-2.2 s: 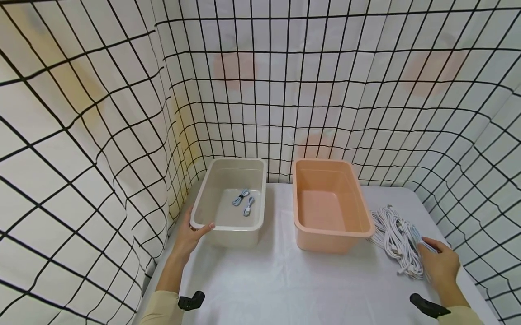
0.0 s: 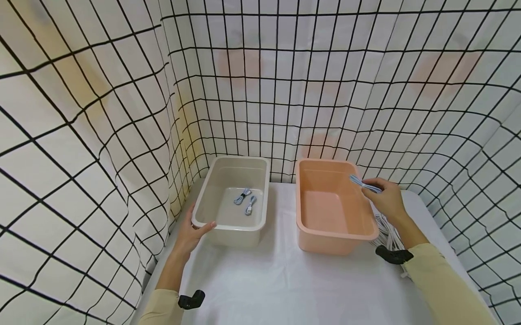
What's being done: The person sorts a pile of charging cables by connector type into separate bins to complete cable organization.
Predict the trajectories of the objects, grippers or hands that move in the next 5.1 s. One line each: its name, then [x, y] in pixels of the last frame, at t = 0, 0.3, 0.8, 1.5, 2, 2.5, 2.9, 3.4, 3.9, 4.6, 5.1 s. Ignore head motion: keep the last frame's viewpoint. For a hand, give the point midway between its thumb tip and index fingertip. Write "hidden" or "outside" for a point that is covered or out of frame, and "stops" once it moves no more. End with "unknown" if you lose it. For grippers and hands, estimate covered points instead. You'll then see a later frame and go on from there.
small light blue coiled cable: [366, 185] [347, 177] [311, 170] [275, 165] [252, 158] [253, 195] stops
left hand: [209, 212] [210, 211] [210, 212] [210, 211] [210, 212] [209, 212] [209, 212] [210, 210] [220, 196] [246, 195] [268, 196]
right hand: [365, 184] [347, 178] [310, 169] [277, 166] [256, 156] [261, 157] [264, 158] [270, 158] [281, 160] [299, 162] [317, 164]

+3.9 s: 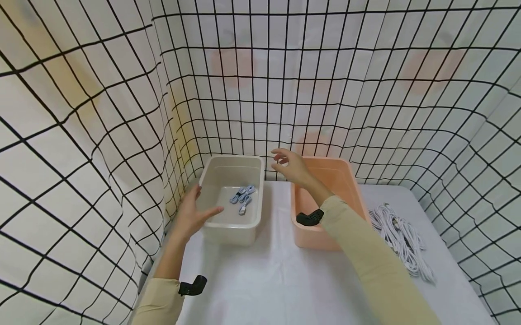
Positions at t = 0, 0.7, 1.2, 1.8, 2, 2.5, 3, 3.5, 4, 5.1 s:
left hand: [215, 195] [240, 193] [262, 194] [296, 202] [301, 206] [307, 211] stops
right hand: [275, 158] [292, 159] [310, 161] [336, 169] [344, 171] [367, 178] [392, 193] [412, 214] [425, 257] [442, 250]

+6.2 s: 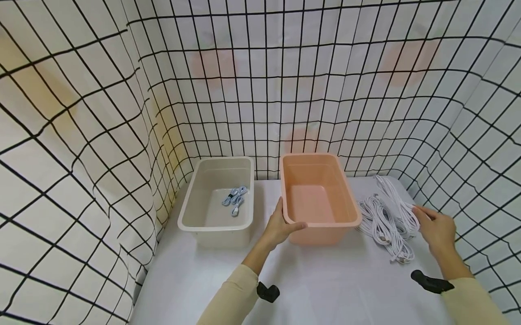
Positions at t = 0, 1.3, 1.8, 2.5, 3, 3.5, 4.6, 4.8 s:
white bundled charging cable: [399, 204] [347, 176] [294, 203] stops
right hand: [419, 207] [362, 170] [328, 180] [333, 181] [340, 181] [349, 182] [364, 191] [368, 194]

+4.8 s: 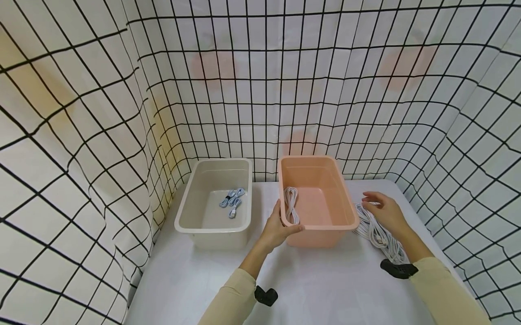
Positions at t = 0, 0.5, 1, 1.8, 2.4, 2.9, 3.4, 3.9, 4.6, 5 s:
white bundled charging cable: hidden hidden hidden hidden [379, 222] [377, 218] [385, 209] [384, 207] [384, 195] [374, 183]
right hand: [366, 197] [374, 206] [380, 215] [382, 227] [377, 234] [386, 229] [397, 221] [398, 215] [397, 204] [390, 192]

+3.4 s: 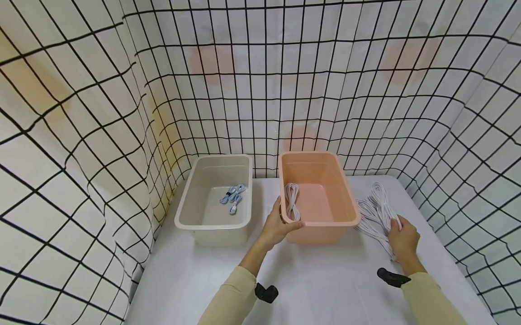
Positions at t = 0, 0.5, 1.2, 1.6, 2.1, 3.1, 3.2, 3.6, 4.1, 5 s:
white bundled charging cable: [387, 206] [386, 203] [385, 191] [376, 179] [359, 172] [331, 172] [325, 179] [301, 203] stops
right hand: [399, 217] [400, 212] [399, 200] [392, 188] [375, 180] [345, 176] unknown

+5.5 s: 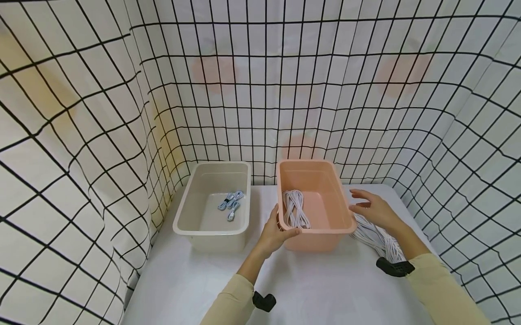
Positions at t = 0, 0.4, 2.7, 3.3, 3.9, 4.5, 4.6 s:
white bundled charging cable: hidden hidden hidden [388, 229] [389, 221] [389, 210] [387, 207]
right hand: [353, 198] [368, 206] unknown

